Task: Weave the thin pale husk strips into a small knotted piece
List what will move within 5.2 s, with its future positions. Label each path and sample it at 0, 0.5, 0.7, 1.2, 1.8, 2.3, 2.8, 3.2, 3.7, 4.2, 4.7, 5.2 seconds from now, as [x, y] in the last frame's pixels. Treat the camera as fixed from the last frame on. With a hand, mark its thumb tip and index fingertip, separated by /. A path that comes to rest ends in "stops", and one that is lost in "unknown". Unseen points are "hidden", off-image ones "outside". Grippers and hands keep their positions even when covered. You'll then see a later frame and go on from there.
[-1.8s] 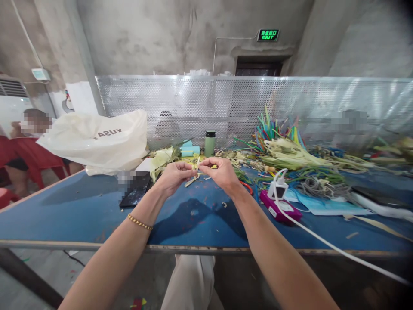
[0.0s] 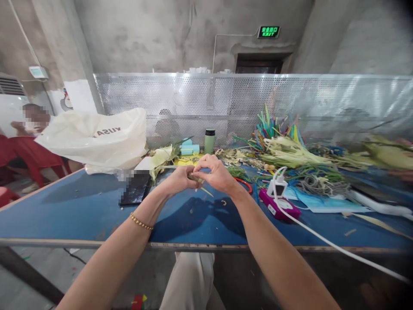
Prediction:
knotted bunch of thin pale husk strips: [196, 179] [201, 184] [200, 184] [200, 184] [197, 174] [191, 166] [193, 163] [192, 165] [191, 164] [193, 165] stops
left hand: [202, 187]/[201, 181] [204, 191]/[201, 190] [204, 191]/[200, 188] [204, 188]/[200, 186] [200, 175]/[197, 175] [194, 166]/[190, 165] [193, 161]/[191, 165] [191, 162]/[189, 164] [192, 161]/[189, 164] [192, 162]/[189, 165] [192, 163]/[190, 166] [196, 165]/[192, 168]
right hand: [194, 174]/[194, 174] [191, 175]/[192, 175] [190, 175]/[191, 176] [190, 173]/[190, 175] [198, 164]/[204, 172] [194, 169]/[197, 176] [195, 167]/[196, 173] [195, 171]/[193, 171] [192, 167]/[192, 170] [195, 171]/[195, 171] [196, 170]/[196, 170] [198, 161]/[202, 166]

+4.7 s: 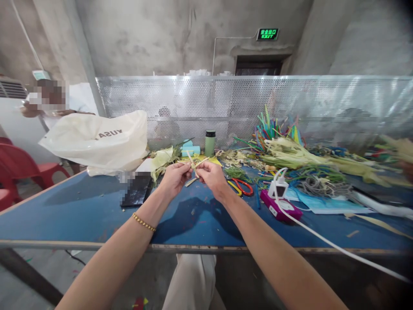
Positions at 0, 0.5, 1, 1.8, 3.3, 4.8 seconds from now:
knotted bunch of thin pale husk strips: [194, 167] [196, 167] [197, 168] [194, 167] [201, 175] [197, 170]
left hand: [193, 165]/[191, 167] [197, 167]/[193, 170] [198, 168]/[195, 172] [195, 167]/[193, 166] [203, 176]/[201, 177] [199, 170]/[195, 177]
right hand: [197, 172]/[197, 172] [199, 163]/[203, 168] [200, 163]/[203, 167] [192, 169]/[196, 173] [202, 164]/[204, 169] [198, 168]/[201, 171]

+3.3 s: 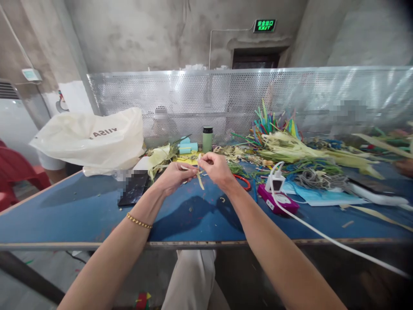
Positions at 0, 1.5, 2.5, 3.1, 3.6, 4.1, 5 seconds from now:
knotted bunch of thin pale husk strips: [198, 171] [193, 167] [195, 172] [195, 174] [193, 168] [194, 167] [191, 162]
left hand: [200, 172]/[198, 173] [196, 166]/[192, 173] [199, 175]/[198, 175] [200, 175]/[198, 175] [197, 167]/[194, 169] [197, 168]/[195, 171] [192, 163]/[191, 161]
right hand: [199, 161]/[201, 165] [195, 164]/[198, 168] [195, 166]/[196, 168] [195, 164]/[195, 166] [205, 149]/[202, 157] [195, 160]/[197, 166] [194, 165]/[195, 170]

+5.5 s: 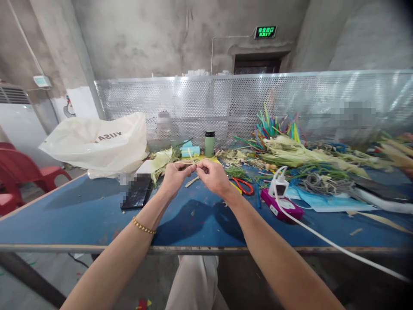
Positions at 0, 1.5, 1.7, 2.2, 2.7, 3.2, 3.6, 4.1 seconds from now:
knotted bunch of thin pale husk strips: [196, 166] [196, 165] [197, 165] [196, 169] [198, 172] [198, 174] [199, 178] [200, 181]
left hand: [199, 167]/[197, 169] [197, 166]/[196, 165] [199, 166]/[197, 165] [199, 170]/[197, 171] [202, 172]/[201, 171] [202, 175]/[198, 178] [204, 181]/[201, 181] [204, 182]/[201, 183]
right hand: [198, 169]/[197, 174] [199, 167]/[199, 171] [199, 166]/[200, 170] [201, 163]/[201, 167] [198, 165]/[200, 167] [205, 159]/[205, 163] [197, 172]/[197, 175] [198, 171]/[198, 173]

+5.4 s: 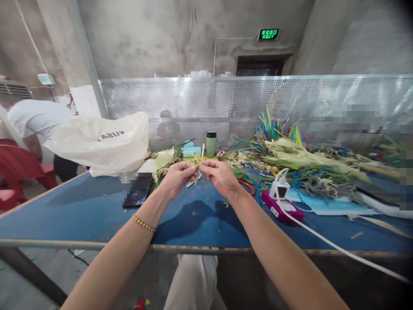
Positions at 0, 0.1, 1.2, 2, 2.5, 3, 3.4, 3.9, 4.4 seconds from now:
right hand: [199, 167]/[201, 168] [200, 167]/[201, 168] [201, 168]/[200, 169] [201, 166]/[203, 169] [202, 162]/[205, 169] [202, 167]/[199, 168] [203, 168]/[203, 173] [204, 169]/[206, 175] [199, 167]/[200, 171]

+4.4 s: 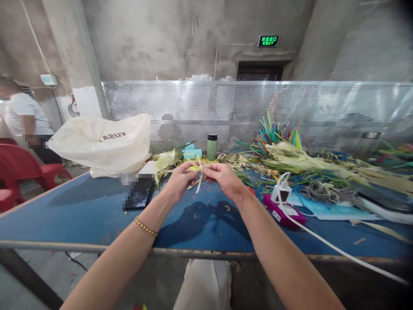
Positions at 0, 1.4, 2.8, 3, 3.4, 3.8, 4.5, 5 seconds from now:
left hand: [201, 173]/[201, 167] [203, 172]/[201, 175] [205, 175]/[204, 177] [205, 174]/[203, 177] [200, 169]/[197, 171] [197, 167]/[194, 167] [200, 172]/[195, 173] [197, 168]/[196, 168]
right hand: [201, 170]/[202, 174] [200, 172]/[205, 176] [201, 169]/[206, 171] [201, 169]/[206, 171] [206, 165]/[207, 167] [196, 173]/[198, 180] [198, 176]/[202, 181] [203, 163]/[206, 174]

